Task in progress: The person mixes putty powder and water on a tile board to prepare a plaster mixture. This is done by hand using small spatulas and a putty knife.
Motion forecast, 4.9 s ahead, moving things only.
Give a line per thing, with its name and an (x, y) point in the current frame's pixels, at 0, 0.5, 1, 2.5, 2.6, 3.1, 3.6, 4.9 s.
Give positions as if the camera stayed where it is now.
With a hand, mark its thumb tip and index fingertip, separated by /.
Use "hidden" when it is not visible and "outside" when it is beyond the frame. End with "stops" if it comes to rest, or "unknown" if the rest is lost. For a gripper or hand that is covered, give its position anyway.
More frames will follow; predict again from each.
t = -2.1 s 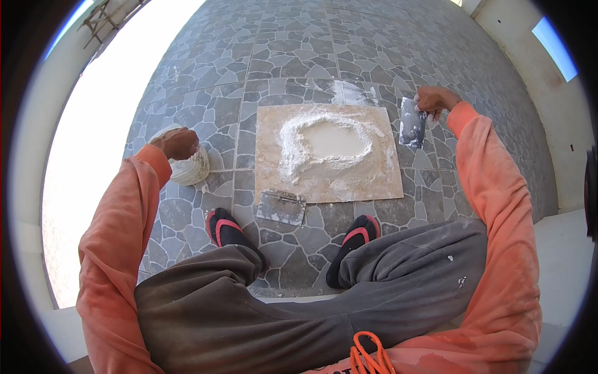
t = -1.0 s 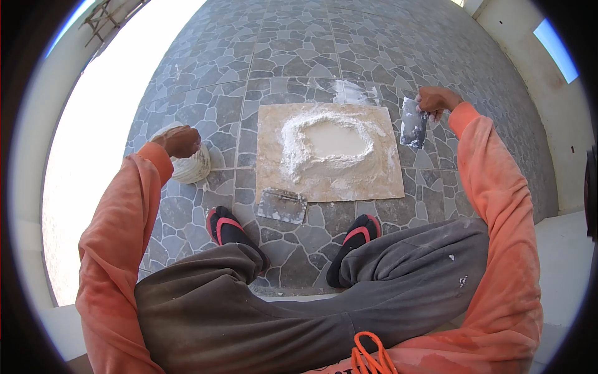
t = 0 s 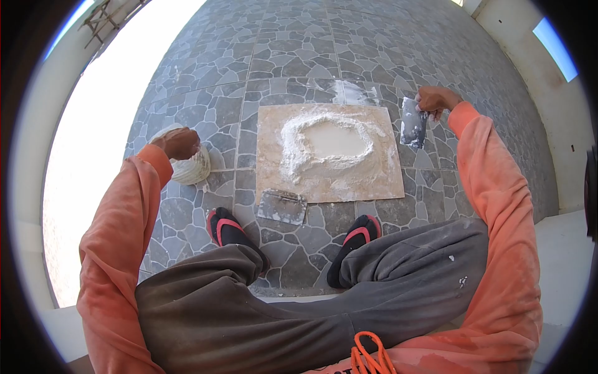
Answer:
plaster-smeared metal scraper: (414, 122) (413, 123) (414, 124) (410, 125) (410, 125) (409, 125) (395, 115) (336, 83)
left hand: (192, 147)/(190, 147) (209, 155)/(206, 155) outside/(344, 369) outside outside outside (265, 198)/(268, 204) (276, 223)/(276, 227)
right hand: (420, 109)/(423, 109) (420, 108)/(422, 108) (421, 109)/(423, 108) (418, 110)/(420, 109) (419, 110)/(420, 108) (418, 110)/(419, 108) (404, 102)/(406, 104) (338, 77)/(333, 75)

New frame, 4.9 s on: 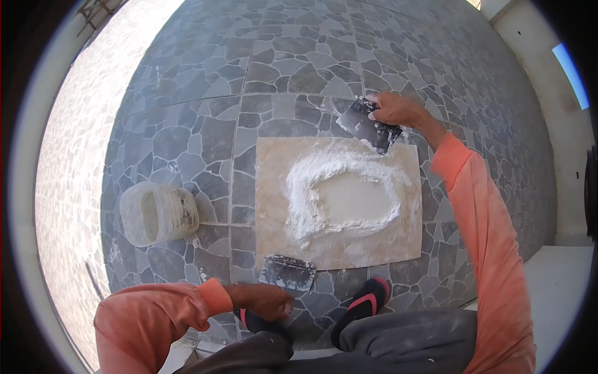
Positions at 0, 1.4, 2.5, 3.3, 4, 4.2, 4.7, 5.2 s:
plaster-smeared metal scraper: (369, 125) (342, 159) (311, 136) (315, 157) (349, 158) (357, 161) (367, 160) (389, 150)
left hand: (284, 315)/(284, 313) (295, 322)/(294, 319) (295, 323)/(296, 319) (294, 331)/(297, 326) (301, 338)/(303, 333) (304, 337)/(305, 333) (304, 336)/(306, 332) (305, 332)/(307, 330)
right hand: (374, 119)/(365, 110) (354, 159)/(344, 150) (317, 130)/(310, 127) (319, 147)/(309, 146) (360, 156)/(346, 148) (368, 161)/(354, 151) (382, 155)/(369, 146) (395, 141)/(390, 135)

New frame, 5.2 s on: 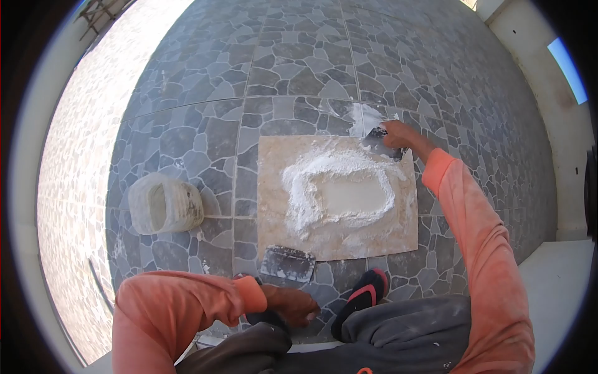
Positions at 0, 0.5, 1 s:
plaster-smeared metal scraper: (382, 145) (377, 146) (357, 149)
right hand: (388, 136)/(383, 131) (381, 137)/(376, 133) (361, 142)/(354, 137)

